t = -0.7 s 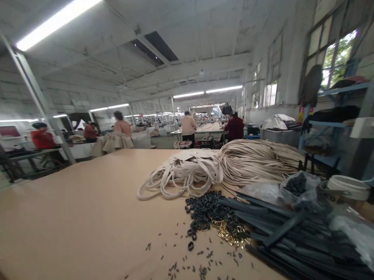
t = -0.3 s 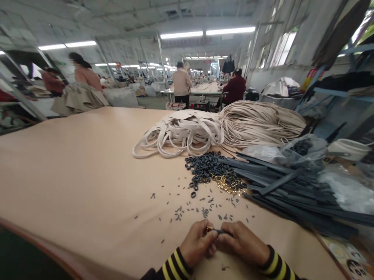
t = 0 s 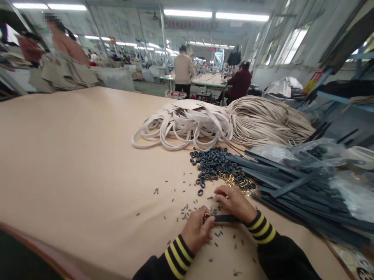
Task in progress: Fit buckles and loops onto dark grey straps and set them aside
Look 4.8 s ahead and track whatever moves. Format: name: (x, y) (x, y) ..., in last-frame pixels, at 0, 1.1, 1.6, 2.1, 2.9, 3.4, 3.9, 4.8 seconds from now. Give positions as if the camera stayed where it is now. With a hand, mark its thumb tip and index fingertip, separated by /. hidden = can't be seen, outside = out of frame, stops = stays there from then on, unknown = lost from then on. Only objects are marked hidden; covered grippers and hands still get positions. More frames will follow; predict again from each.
dark grey strap: (225, 219) hidden hidden (216, 228) (225, 232) (230, 231) (232, 230) (232, 236)
gold metal buckle: (206, 215) hidden hidden hidden (210, 224) (210, 223) (210, 222) (211, 225)
small dark grey loop: hidden hidden hidden hidden (227, 232) hidden hidden (240, 241)

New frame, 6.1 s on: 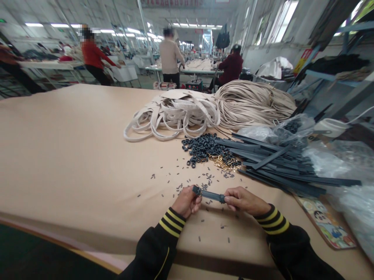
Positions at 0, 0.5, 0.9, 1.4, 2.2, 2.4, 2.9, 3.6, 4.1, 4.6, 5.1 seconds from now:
dark grey strap: (213, 196) (213, 193) (205, 188) (201, 192) (203, 187) (204, 189) (206, 191) (204, 190) stops
gold metal buckle: (198, 191) (201, 189) (205, 188) (204, 193) (204, 188) (203, 189) (203, 190) (204, 190) (211, 192) (209, 188) (207, 189)
left hand: (199, 186)/(198, 193) (201, 187)/(200, 190) (204, 189)/(202, 187) (206, 192)/(203, 192) (202, 194)/(203, 196) (202, 193)/(202, 194) (200, 193)/(200, 194) (199, 189)/(198, 183) (197, 188)/(195, 190) (207, 188)/(205, 190) (206, 190)/(204, 190)
right hand: (223, 199)/(229, 207) (219, 192)/(216, 189) (207, 191)/(208, 194) (204, 194)/(208, 200) (207, 192)/(207, 196) (207, 195)/(207, 197) (205, 192)/(207, 197) (208, 192)/(208, 197) (212, 191)/(212, 196) (210, 189)/(211, 194) (209, 192)/(212, 191)

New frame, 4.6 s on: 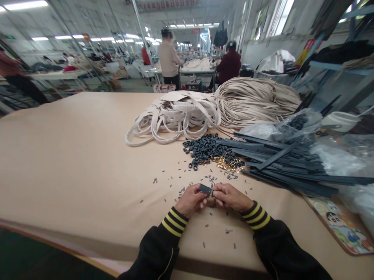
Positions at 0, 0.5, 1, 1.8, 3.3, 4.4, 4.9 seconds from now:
dark grey strap: (206, 190) (206, 192) (208, 193) (203, 192) (232, 192) (210, 189) (213, 189)
gold metal buckle: (212, 192) (210, 192) (209, 193) (208, 194) (197, 194) (198, 189) (206, 187)
left hand: (210, 192)/(208, 193) (209, 194)/(206, 194) (211, 196)/(209, 196) (207, 193)/(203, 191) (199, 191)/(195, 193) (199, 188)/(198, 189) (209, 188)/(205, 187)
right hand: (212, 193)/(214, 197) (212, 195)/(215, 194) (213, 192)/(215, 198) (210, 191)/(213, 196) (224, 196)/(221, 190) (215, 191)/(213, 192) (216, 192)/(216, 193)

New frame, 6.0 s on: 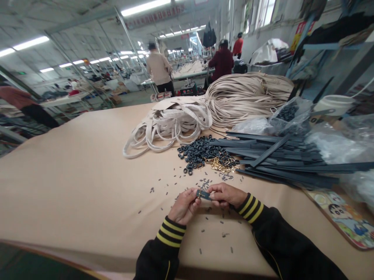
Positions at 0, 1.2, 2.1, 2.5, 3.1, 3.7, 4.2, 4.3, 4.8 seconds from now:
dark grey strap: (205, 195) (201, 194) (198, 196) (198, 196) (200, 197) (199, 205) (206, 203) stops
gold metal buckle: (199, 194) (204, 196) (202, 199) (202, 198) (202, 202) (203, 206) (200, 202) (199, 201) (196, 198)
left hand: (200, 192)/(199, 192) (203, 195)/(204, 199) (194, 191)/(194, 195) (193, 191)/(194, 195) (196, 193)/(199, 198) (203, 200)/(202, 202) (200, 196)/(199, 203) (200, 194)/(198, 202) (200, 194)/(200, 199)
right hand: (210, 197)/(207, 197) (203, 197)/(210, 202) (199, 198)/(205, 203) (200, 197)/(205, 203) (203, 195)/(208, 201) (201, 205)/(209, 205) (204, 209)/(207, 209) (203, 210)/(205, 209) (204, 204)/(209, 212)

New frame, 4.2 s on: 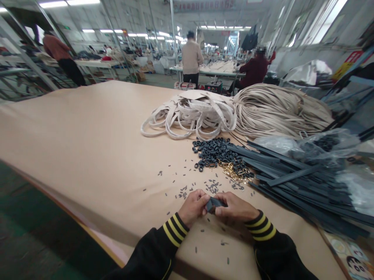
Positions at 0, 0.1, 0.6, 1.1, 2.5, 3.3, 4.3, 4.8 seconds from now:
dark grey strap: (214, 204) (215, 203) (213, 203) (219, 203) (218, 192) (226, 198) (231, 206) (221, 213)
small dark grey loop: hidden hidden hidden hidden (207, 209) (211, 201) (233, 207) (221, 213)
left hand: (210, 195)/(206, 201) (210, 194)/(205, 200) (210, 193)/(207, 198) (213, 198)/(209, 207) (206, 193)/(204, 197) (211, 197)/(210, 202) (215, 202)/(211, 207) (218, 208)/(212, 210)
right hand: (213, 210)/(214, 211) (211, 210)/(211, 210) (212, 205)/(215, 214) (222, 185)/(219, 192) (212, 205)/(209, 205) (214, 200)/(212, 199) (238, 208)/(235, 201) (224, 216)/(225, 221)

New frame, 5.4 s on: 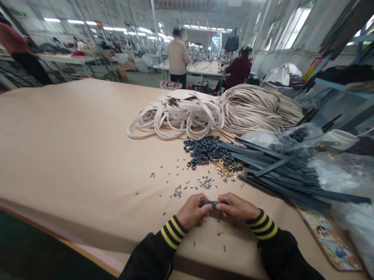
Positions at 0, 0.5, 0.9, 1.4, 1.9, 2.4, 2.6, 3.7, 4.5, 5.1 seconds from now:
dark grey strap: (212, 204) (212, 204) (213, 205) (202, 197) (142, 158) stops
small dark grey loop: (214, 205) (215, 204) (185, 187) (156, 170) (131, 155) stops
dark grey strap: hidden hidden hidden hidden (262, 171) (206, 191) (207, 191) (218, 192) (209, 192) (209, 192)
left hand: (213, 204)/(209, 206) (214, 204)/(211, 208) (212, 204)/(209, 207) (200, 189)/(196, 193) (140, 155)/(134, 153) (202, 183)/(201, 190) (200, 180)/(199, 189) (202, 183)/(198, 184) (203, 185)/(203, 187) (207, 187)/(209, 192)
right hand: (217, 207)/(222, 214) (216, 207)/(222, 215) (214, 210)/(220, 216) (207, 199)/(206, 202) (265, 170)/(261, 167) (207, 193)/(208, 199) (209, 192)/(207, 197) (215, 194)/(211, 187) (209, 193)/(209, 194) (208, 192)/(207, 195)

